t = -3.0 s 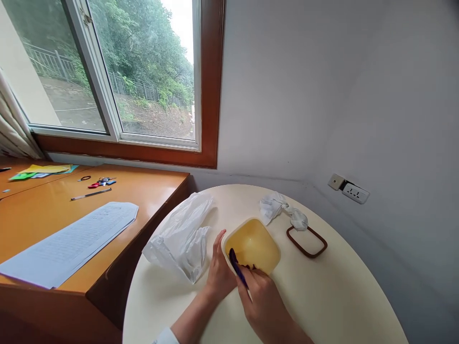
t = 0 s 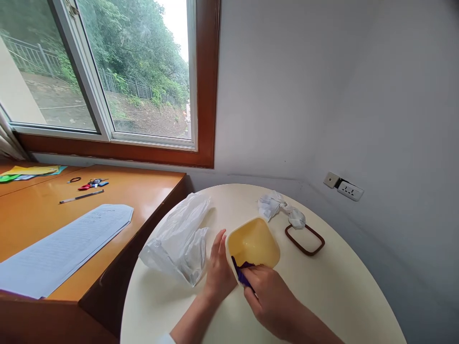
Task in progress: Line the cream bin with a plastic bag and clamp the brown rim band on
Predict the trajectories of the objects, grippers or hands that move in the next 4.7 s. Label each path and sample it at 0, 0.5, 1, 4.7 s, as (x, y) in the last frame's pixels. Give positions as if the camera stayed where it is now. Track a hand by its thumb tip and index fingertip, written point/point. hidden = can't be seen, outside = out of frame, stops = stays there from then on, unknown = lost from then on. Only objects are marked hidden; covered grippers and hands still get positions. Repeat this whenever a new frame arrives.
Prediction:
cream plastic bin: (253, 246) (258, 254) stops
purple cloth: (242, 272) (242, 251) (254, 255) hidden
left hand: (237, 257)/(227, 236) (239, 261)/(235, 238) (240, 260)/(235, 238) (257, 284)/(232, 239)
right hand: (248, 285)/(242, 290) (242, 267)/(242, 269) (256, 266)/(257, 272) unknown

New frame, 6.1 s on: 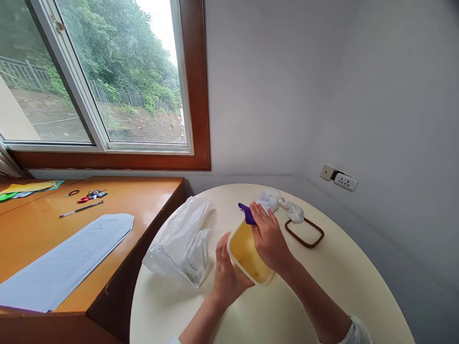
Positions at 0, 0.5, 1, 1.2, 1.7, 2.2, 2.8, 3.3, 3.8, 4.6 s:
cream plastic bin: (249, 253) (248, 245) (247, 238) (247, 238) (244, 240) (237, 240) (242, 245) (253, 244) (259, 240) (253, 222)
purple cloth: (247, 214) (229, 237) (229, 266) (241, 277) (261, 268) (279, 260) (295, 254) (292, 255) (312, 227) (293, 246)
right hand: (256, 225)/(248, 204) (235, 252)/(216, 236) (245, 283)/(231, 290) (256, 286)/(252, 295) (271, 284)/(272, 289) unknown

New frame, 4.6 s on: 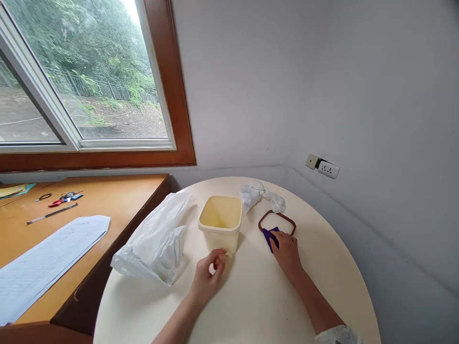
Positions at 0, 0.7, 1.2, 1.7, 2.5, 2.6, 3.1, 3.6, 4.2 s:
purple cloth: (270, 237) (260, 246) (255, 273) (242, 286) (239, 293) (241, 290) (232, 302) (234, 297) (235, 302)
brown rim band: (277, 226) (270, 232) (256, 248) (248, 258) (238, 274) (243, 269) (225, 276) (235, 267) (223, 286)
left hand: (224, 259)/(226, 256) (227, 252)/(225, 236) (233, 254)/(237, 252) (232, 255)/(237, 257) (219, 251)/(227, 253) (224, 253)/(232, 254) (213, 247)/(217, 256) (217, 250)/(226, 249) (212, 249)/(214, 256)
right hand: (273, 238)/(270, 233) (263, 245)/(260, 243) (257, 269)/(253, 262) (247, 287)/(239, 275) (244, 290)/(239, 290) (245, 288)/(239, 287) (237, 303)/(232, 301) (238, 299)/(234, 297) (238, 302)/(236, 302)

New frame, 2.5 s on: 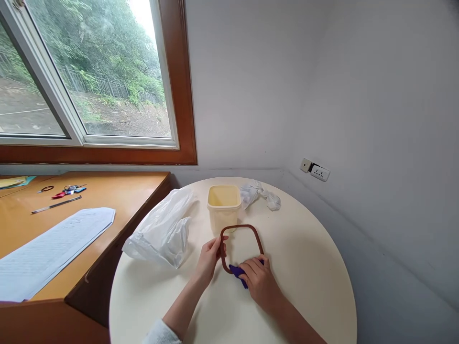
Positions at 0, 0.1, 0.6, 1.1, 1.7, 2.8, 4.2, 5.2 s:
purple cloth: (240, 273) (241, 270) (234, 280) (235, 277) (236, 281) (233, 283) (265, 242) (282, 226)
brown rim band: (242, 250) (246, 246) (232, 251) (240, 245) (229, 259) (235, 252) (241, 285) (245, 267)
left hand: (224, 235)/(230, 239) (228, 237)/(234, 241) (218, 233)/(221, 242) (221, 236)/(228, 237) (216, 236)/(218, 242) (222, 242)/(225, 238) (234, 256)/(238, 260) (228, 248)/(234, 244)
right hand: (244, 271)/(239, 271) (245, 268)/(240, 268) (238, 281)/(233, 279) (238, 278)/(235, 276) (239, 281)/(237, 281) (235, 285)/(235, 283) (269, 238)/(265, 237) (289, 226)/(292, 216)

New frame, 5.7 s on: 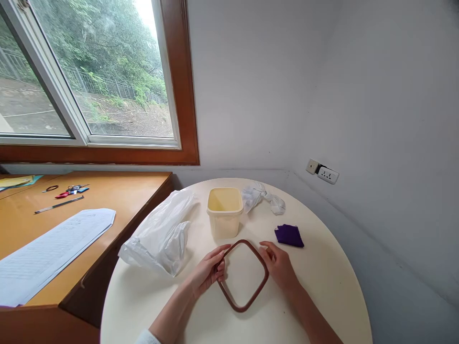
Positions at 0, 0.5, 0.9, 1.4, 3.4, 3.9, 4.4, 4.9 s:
brown rim band: (242, 275) (268, 244) (290, 236) stops
large white plastic bag: (158, 236) (158, 236) (158, 236) (158, 236) hidden (213, 264) (232, 216) (261, 178)
left hand: (226, 251)/(232, 246) (226, 250)/(230, 242) (226, 252)/(233, 245) (228, 255)/(234, 253) (223, 280)/(224, 247) (186, 289)/(206, 254) (180, 225)/(197, 216) (222, 191)/(228, 178)
right hand: (263, 248)/(260, 245) (284, 237)/(282, 234) (305, 238)/(308, 233) (306, 239)/(311, 235) unknown

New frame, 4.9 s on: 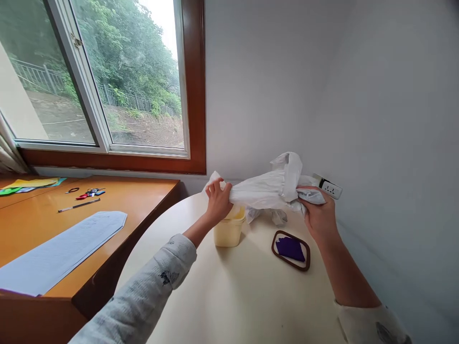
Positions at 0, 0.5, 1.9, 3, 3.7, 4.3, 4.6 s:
cream plastic bin: (229, 227) (229, 227) (229, 227) (229, 227) (229, 227) (225, 230) (223, 238)
large white plastic bag: (264, 189) (257, 193) (232, 205) (227, 227) (223, 238) (224, 240) (217, 252)
right hand: (296, 195)/(299, 188) (274, 191)/(275, 186) (287, 189)/(275, 199) (250, 217)/(249, 206) (248, 237)/(245, 225) (234, 232)/(233, 223) (235, 258)/(239, 236)

